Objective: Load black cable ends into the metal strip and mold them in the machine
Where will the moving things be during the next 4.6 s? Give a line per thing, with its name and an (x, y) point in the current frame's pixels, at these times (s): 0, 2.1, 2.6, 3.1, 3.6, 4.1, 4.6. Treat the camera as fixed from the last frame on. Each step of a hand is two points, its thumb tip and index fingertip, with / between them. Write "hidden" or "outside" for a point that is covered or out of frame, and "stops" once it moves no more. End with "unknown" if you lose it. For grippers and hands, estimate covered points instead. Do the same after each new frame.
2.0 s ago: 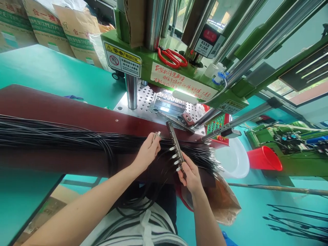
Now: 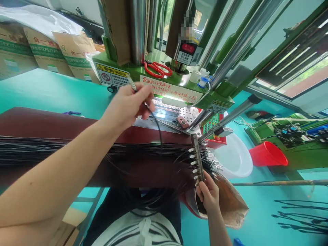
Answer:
small bunch of black cables: (159, 184) (170, 131) (169, 130) (169, 126) (168, 126) (168, 124) (167, 123)
left hand: (152, 88)/(153, 96) (178, 120)/(178, 121) (175, 119)/(175, 121) (164, 111)/(162, 112) (155, 113)/(156, 111) (163, 111)/(162, 110) (160, 109)/(161, 111)

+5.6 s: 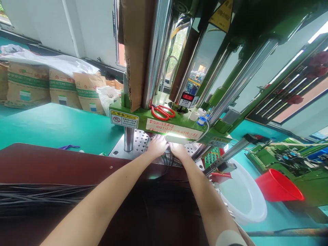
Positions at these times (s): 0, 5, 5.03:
small bunch of black cables: (168, 157) (166, 167) (166, 167)
right hand: (170, 142)/(168, 142) outside outside

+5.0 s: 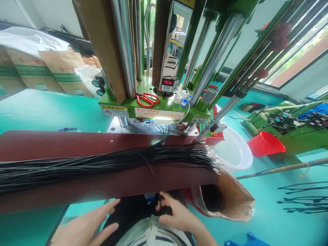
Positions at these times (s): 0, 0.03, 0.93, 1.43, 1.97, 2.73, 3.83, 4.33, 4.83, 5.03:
small bunch of black cables: hidden hidden hidden hidden (192, 175) (216, 156) (217, 154) (218, 155) (216, 169) (204, 178)
right hand: (164, 221)/(160, 194) (168, 215)/(162, 196) (205, 158)/(198, 152) (191, 161)/(185, 160) (213, 160)/(201, 156) unknown

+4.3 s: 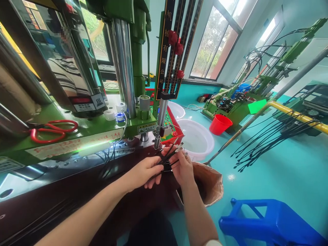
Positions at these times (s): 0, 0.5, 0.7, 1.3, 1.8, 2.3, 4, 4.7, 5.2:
slotted metal strip: hidden hidden hidden hidden (132, 147) (142, 163) (139, 166) (142, 165) (137, 169)
small bunch of black cables: (164, 161) (163, 178) (155, 195) (129, 218) (120, 238) (121, 237) (134, 229) (132, 228) (129, 232)
left hand: (165, 166)/(162, 171) (172, 170)/(172, 178) (169, 178)/(170, 186) (134, 186)/(137, 193) (129, 194)/(131, 200) (139, 185)/(138, 190) unknown
right hand: (179, 149)/(174, 147) (173, 155)/(162, 151) (157, 177)/(145, 174) (126, 188)/(115, 188) (139, 151)/(136, 149) (152, 176)/(149, 168) (152, 183)/(149, 173) (154, 180)/(150, 172) (150, 185)/(147, 174)

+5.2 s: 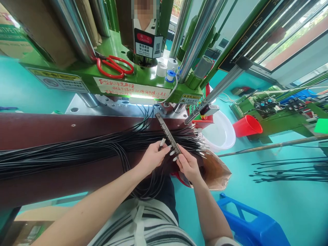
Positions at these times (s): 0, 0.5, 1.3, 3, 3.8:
left hand: (172, 147)/(165, 150) (165, 138)/(160, 143) (162, 134)/(158, 140) (159, 129)/(157, 134) (160, 128)/(157, 135)

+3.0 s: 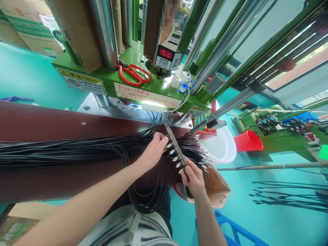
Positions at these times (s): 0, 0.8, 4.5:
small bunch of black cables: (153, 124) (153, 124) (160, 122)
left hand: (166, 138)/(164, 143) (166, 137)/(163, 143) (163, 104)/(170, 108)
right hand: (186, 166)/(181, 156) (183, 166)/(180, 156) (174, 90)/(172, 90)

